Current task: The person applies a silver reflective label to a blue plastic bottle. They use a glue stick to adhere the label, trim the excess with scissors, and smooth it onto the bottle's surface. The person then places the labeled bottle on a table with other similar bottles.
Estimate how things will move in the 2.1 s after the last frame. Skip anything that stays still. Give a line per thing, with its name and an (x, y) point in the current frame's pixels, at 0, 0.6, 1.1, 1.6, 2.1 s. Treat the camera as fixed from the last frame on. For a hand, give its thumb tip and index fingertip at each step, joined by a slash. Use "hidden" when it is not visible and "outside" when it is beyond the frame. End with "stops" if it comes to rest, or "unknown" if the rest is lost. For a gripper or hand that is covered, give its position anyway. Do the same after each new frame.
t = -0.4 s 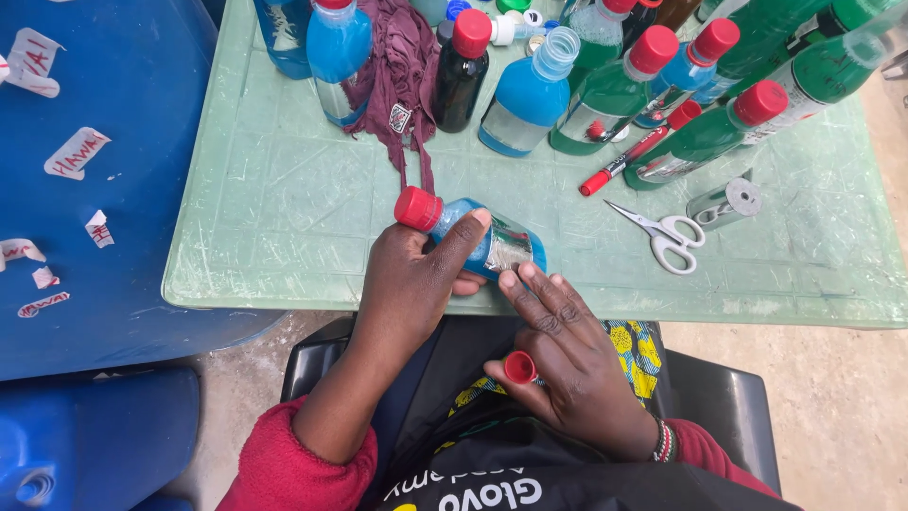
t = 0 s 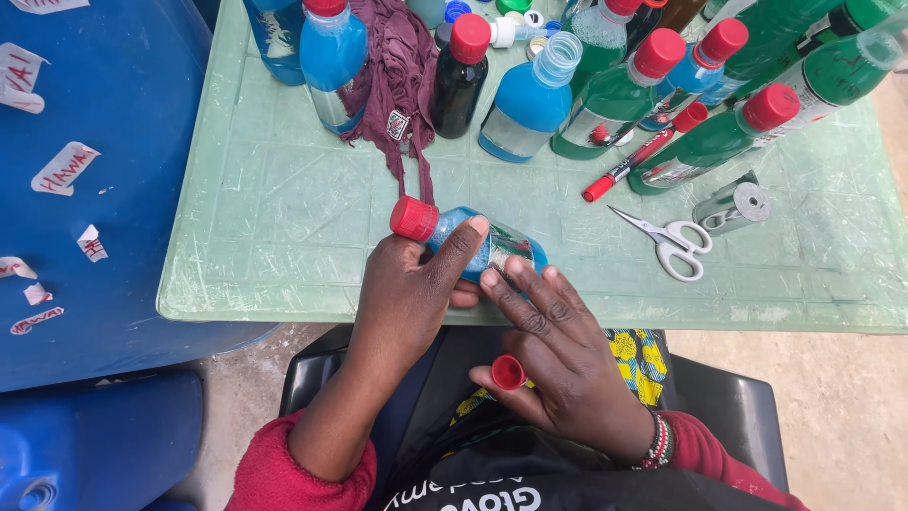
blue bottle with red cap and silver label: (475, 244) (475, 249) (476, 246) (466, 252) (333, 206)
red glue stick: (508, 373) (541, 386) (569, 394) (629, 355) (574, 315)
left hand: (482, 224)/(467, 273) (480, 225)/(471, 271) (481, 224)/(466, 275) (480, 239)/(467, 263) (345, 197)/(332, 175)
right hand: (476, 382)/(511, 359) (506, 394)/(541, 373) (527, 397)/(554, 376) (603, 348)/(590, 357) (559, 329)/(543, 310)

